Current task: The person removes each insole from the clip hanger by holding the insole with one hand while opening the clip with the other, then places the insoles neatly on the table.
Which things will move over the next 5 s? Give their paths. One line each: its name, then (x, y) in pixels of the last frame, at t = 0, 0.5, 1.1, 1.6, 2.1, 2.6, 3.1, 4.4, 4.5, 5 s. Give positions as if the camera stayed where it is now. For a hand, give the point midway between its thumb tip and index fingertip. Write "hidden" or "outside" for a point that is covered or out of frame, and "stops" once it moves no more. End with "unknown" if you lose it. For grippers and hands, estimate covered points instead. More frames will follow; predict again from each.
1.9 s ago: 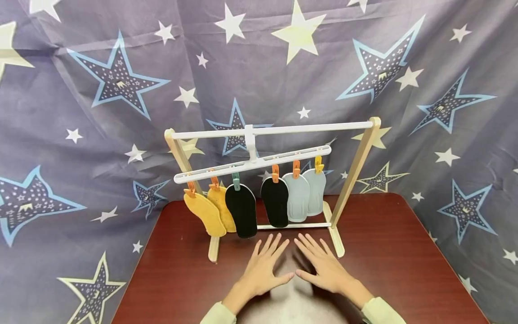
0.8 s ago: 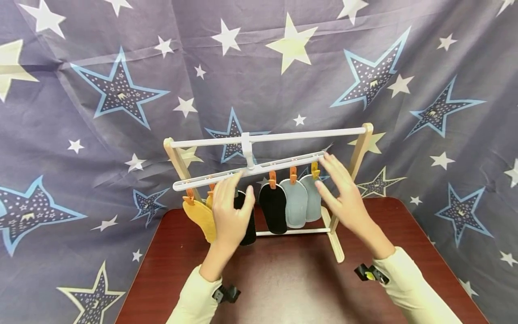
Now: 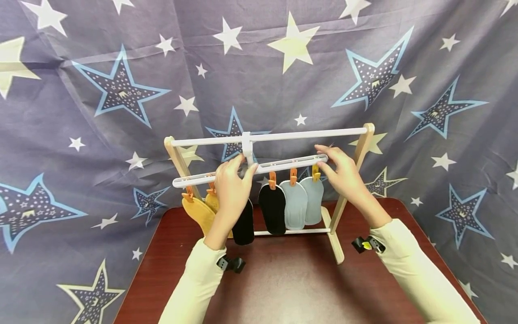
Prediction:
light blue insole: (314, 200) (314, 200) (314, 200) (314, 200) (314, 200) (314, 200) (314, 200) (319, 211) stops
left hand: (246, 161) (250, 158) (256, 156) (256, 158) (251, 155) (250, 160) (289, 179) (318, 174) stops
right hand: (309, 155) (315, 155) (319, 158) (319, 159) (323, 156) (327, 169) (323, 186) (320, 203) stops

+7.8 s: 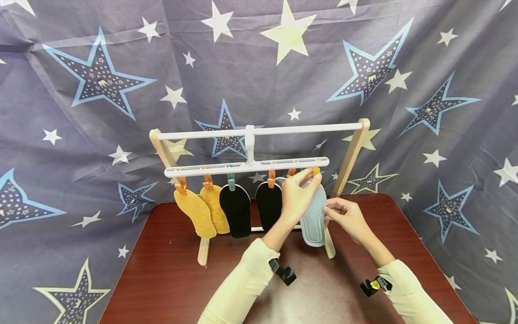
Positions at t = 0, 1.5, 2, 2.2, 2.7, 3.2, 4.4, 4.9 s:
light blue insole: (314, 215) (316, 215) (318, 216) (318, 216) (319, 216) (322, 216) (340, 208) (357, 200)
right hand: (316, 207) (316, 205) (317, 205) (318, 205) (319, 206) (322, 207) (344, 201) (362, 195)

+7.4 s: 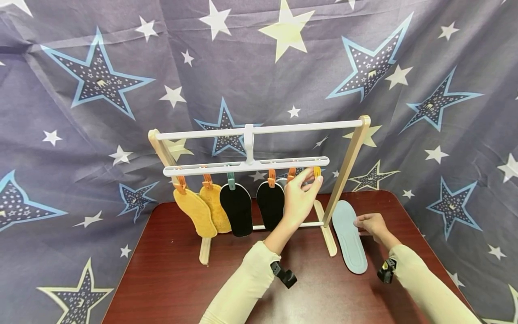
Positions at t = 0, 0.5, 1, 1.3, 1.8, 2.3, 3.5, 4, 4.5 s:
left hand: (311, 172) (311, 172) (312, 172) (312, 172) (312, 171) (313, 170) (312, 170) (292, 171) (291, 170)
right hand: (347, 222) (346, 225) (346, 226) (346, 226) (346, 227) (346, 227) (347, 216) (345, 199) (321, 189)

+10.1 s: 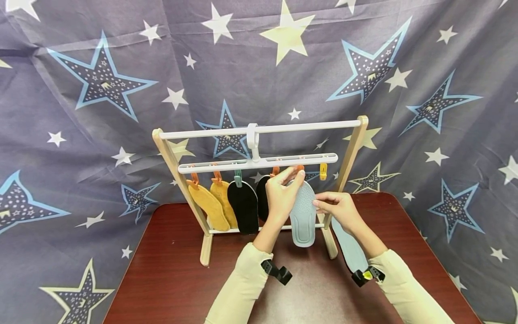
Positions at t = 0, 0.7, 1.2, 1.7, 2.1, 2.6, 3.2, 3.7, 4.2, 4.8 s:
light blue insole: (303, 213) (305, 213) (306, 213) (312, 215) (317, 214) (327, 214) (342, 209) (353, 203) (354, 210) (354, 223)
right hand: (306, 200) (308, 201) (309, 202) (316, 202) (322, 202) (330, 201) (347, 197) (357, 191) (357, 196) (352, 204)

